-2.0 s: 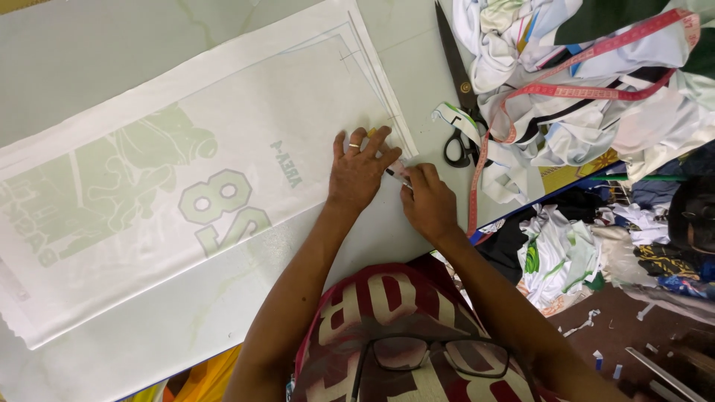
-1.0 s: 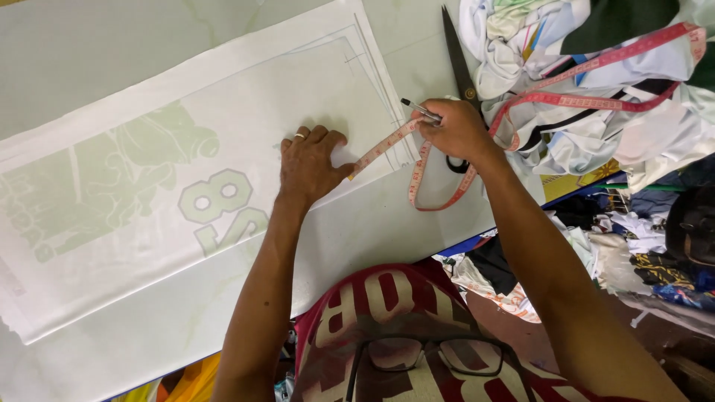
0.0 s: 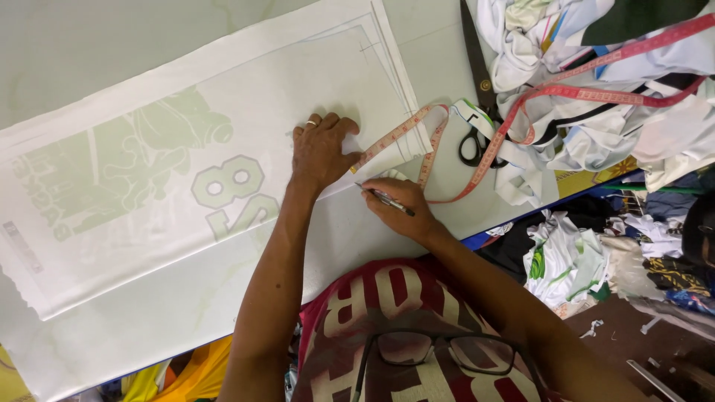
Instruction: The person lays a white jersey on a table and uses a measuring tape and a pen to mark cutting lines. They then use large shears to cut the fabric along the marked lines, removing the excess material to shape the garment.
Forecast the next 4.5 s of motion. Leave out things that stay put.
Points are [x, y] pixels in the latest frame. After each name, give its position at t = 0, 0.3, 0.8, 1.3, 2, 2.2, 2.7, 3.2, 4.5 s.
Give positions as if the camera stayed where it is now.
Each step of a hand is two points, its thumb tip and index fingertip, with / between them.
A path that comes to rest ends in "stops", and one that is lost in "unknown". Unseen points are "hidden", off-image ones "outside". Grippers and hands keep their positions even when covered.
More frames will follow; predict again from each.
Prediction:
pink measuring tape: [503, 132] [503, 129] [509, 131] [597, 95] hidden hidden hidden hidden hidden
ballpoint pen: [387, 200] [412, 197] [552, 151] [557, 155] stops
large black shears: [484, 86] [484, 86] [484, 86] [482, 89] [360, 285] [337, 260] [333, 233] [328, 209] [311, 164]
left hand: [358, 155]/[354, 135] [361, 154]/[357, 136] [432, 173]/[435, 171] [432, 29]/[432, 11] [313, 100]/[314, 73] [315, 97]/[313, 71] stops
right hand: [366, 194]/[360, 187] [396, 194]/[388, 189] [548, 170]/[544, 148] [474, 152]/[479, 149] [365, 320]/[355, 326] [332, 296]/[330, 292] [315, 271]/[323, 284] [302, 240]/[316, 264] [283, 161]/[284, 194]

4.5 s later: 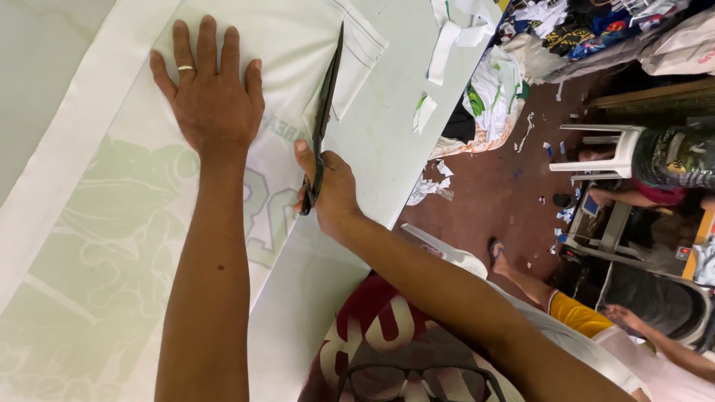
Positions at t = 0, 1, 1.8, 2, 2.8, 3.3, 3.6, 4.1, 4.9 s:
large black shears: [322, 121] [332, 88] [465, 87] [441, 79] [399, 34] [377, 21] [361, 11] [344, 4] outside
curved white fabric offcut: [357, 69] [357, 69] [460, 18] outside stops
left hand: [254, 55]/[230, 28] [255, 56]/[230, 29] [295, 83]/[275, 49] [347, 70]/[341, 55] [345, 36]/[347, 25] [345, 37]/[347, 26] [346, 37]/[348, 25] [347, 37]/[347, 25] [354, 29]/[351, 18]
right hand: [298, 136]/[314, 171] [308, 92]/[314, 133] [458, 137]/[462, 143] [465, 113]/[469, 110] [428, 67]/[446, 64] [407, 57]/[430, 50] [396, 49]/[417, 44] [380, 40]/[402, 40] [450, 30]/[453, 7]

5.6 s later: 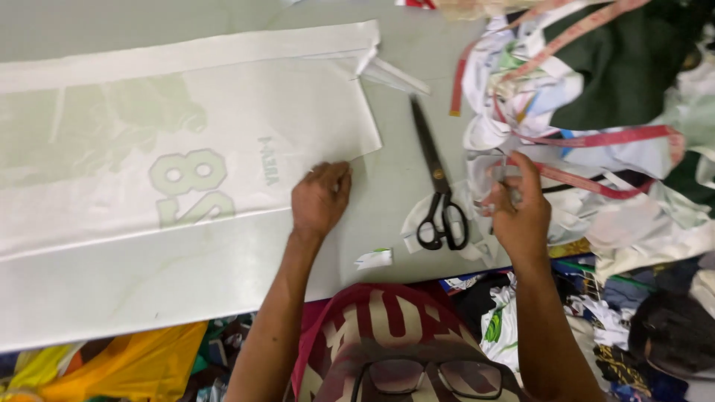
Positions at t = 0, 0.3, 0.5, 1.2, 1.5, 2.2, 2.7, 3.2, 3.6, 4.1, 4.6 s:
pink measuring tape: [592, 140] [592, 140] [592, 140] [592, 140] [592, 140] [592, 140] [592, 140] [592, 140] [592, 140] [549, 143] [469, 53]
ballpoint pen: [496, 201] [361, 177] [306, 140] [247, 82] [247, 81] [255, 93] [298, 108] [319, 106] [352, 101] [455, 40] [393, 88]
left hand: [343, 171]/[344, 163] [240, 106]/[233, 87] [225, 89]/[216, 66] [219, 81]/[211, 62] [219, 81]/[211, 62] [218, 81]/[211, 62] [221, 83]/[213, 62] [222, 83]/[213, 62] [222, 82]/[213, 61] [221, 81]/[213, 61] [287, 121]/[292, 116]
right hand: [497, 186]/[508, 162] [365, 165]/[354, 150] [292, 139]/[289, 122] [238, 78]/[237, 72] [238, 77]/[238, 70] [247, 90]/[246, 85] [290, 104]/[290, 97] [312, 104]/[314, 96] [345, 97]/[346, 91] [467, 45]/[462, 37] [386, 84]/[390, 67]

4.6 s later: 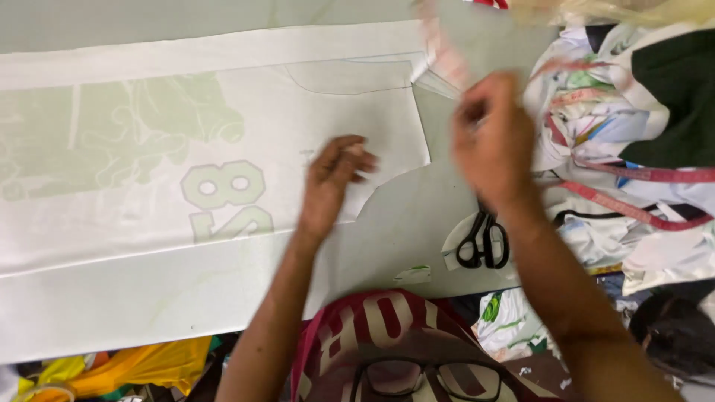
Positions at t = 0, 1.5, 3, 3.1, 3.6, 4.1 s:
pink measuring tape: [547, 69] [512, 83] [528, 82] [528, 83] [530, 85] [544, 96]
ballpoint pen: [474, 117] [421, 127] [427, 81] [426, 81] [429, 85] [585, 60]
left hand: [348, 144]/[350, 135] [297, 120]/[299, 94] [296, 118]/[300, 94] [295, 118]/[300, 94] [295, 118]/[299, 94] [301, 120]/[303, 93]
right hand: [461, 108]/[474, 94] [412, 129]/[410, 124] [425, 87]/[431, 77] [424, 87]/[430, 77] [423, 92]/[431, 80] [566, 74]/[578, 58]

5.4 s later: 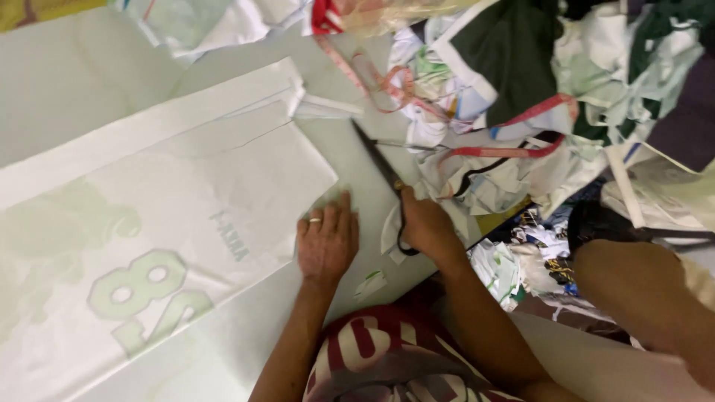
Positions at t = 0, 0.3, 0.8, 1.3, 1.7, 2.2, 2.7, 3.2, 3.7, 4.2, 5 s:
large black shears: [397, 184] [400, 171] [410, 151] [395, 143] [389, 125] [366, 92] [342, 91] [342, 92] [344, 93] [340, 89] [322, 99]
left hand: [353, 211]/[346, 193] [346, 210]/[337, 192] [353, 210]/[335, 188] [357, 211]/[339, 185] [354, 210]/[337, 186] [355, 211]/[330, 187] stops
right hand: [403, 232]/[410, 200] [415, 219]/[423, 187] [444, 177]/[440, 153] [429, 173]/[426, 157] [425, 149]/[417, 132] [410, 99]/[399, 90] [394, 97]/[384, 79] [397, 97]/[386, 78] [400, 92]/[389, 78] [393, 95]/[380, 74] [372, 105]/[353, 92]

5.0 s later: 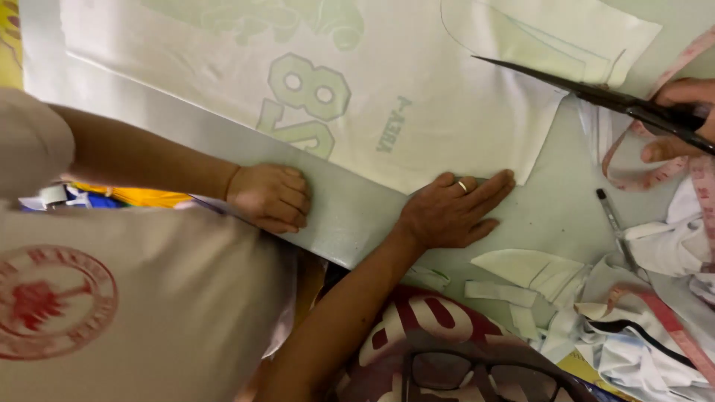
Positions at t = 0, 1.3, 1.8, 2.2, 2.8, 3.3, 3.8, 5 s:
large black shears: [603, 97] [584, 100] [564, 100] [535, 105] [503, 118] [482, 115] [477, 117] [445, 86]
left hand: [499, 218]/[510, 181] [498, 219]/[510, 185] [497, 220]/[510, 184] [497, 218]/[511, 183] [498, 218]/[508, 185] [464, 189]/[468, 187] [413, 32]/outside [408, 33]/outside
right hand: [639, 157]/[640, 123] [620, 167]/[642, 131] [592, 170]/[626, 145] [553, 174]/[573, 155] [498, 181]/[537, 184] [471, 168]/[504, 184] [453, 175]/[511, 192] [408, 137]/[441, 166]

